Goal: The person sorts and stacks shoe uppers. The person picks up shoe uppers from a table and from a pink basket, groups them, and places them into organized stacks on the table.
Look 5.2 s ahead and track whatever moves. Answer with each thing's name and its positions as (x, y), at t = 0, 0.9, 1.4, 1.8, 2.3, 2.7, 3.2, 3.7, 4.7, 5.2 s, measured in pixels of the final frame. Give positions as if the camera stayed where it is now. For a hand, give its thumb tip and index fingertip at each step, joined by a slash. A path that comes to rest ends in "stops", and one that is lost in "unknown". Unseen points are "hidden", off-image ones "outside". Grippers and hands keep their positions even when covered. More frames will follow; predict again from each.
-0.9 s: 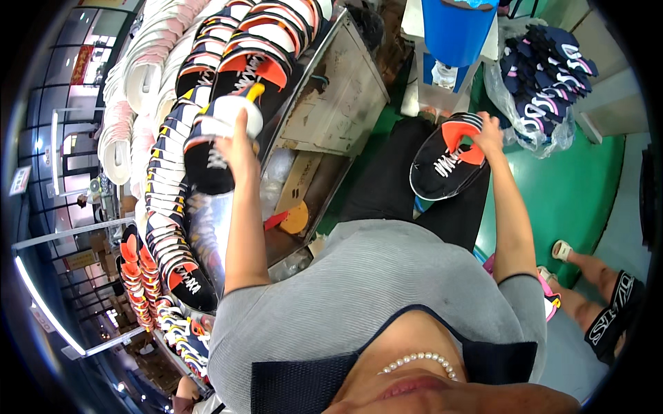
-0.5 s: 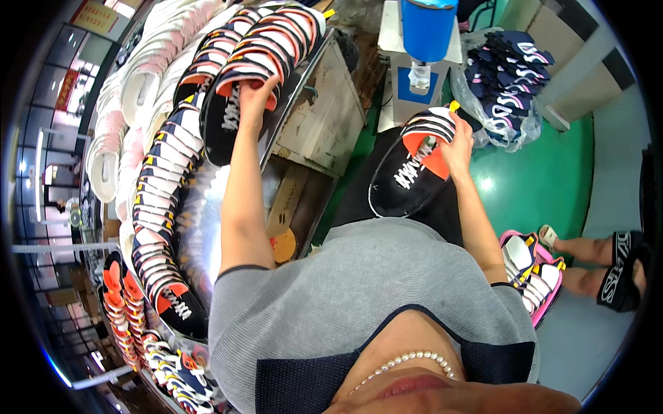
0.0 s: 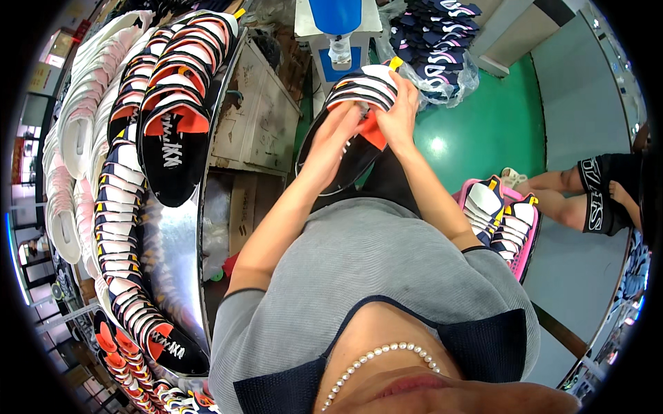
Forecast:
small bunch of black, white and orange shoe uppers: (350, 124) (376, 109) (343, 86) (351, 99) (338, 104) (314, 85) (335, 94) (296, 96) (278, 132) (166, 173)
left hand: (350, 113)/(358, 106) (338, 91)/(350, 102) (329, 63)/(332, 67) (314, 52)/(322, 51) (356, 86)/(357, 85) (326, 72)/(322, 69) (295, 50)/(306, 54) (335, 83)/(320, 75) (279, 130)/(274, 123) (184, 114)/(164, 127)
right hand: (375, 103)/(393, 74) (418, 95)/(412, 91) (347, 62)/(350, 65) (350, 49)/(350, 56) (384, 68)/(378, 71) (345, 65)/(347, 69) (353, 48)/(351, 57) (349, 60)/(345, 69) (327, 83)/(325, 86) (215, 34)/(226, 5)

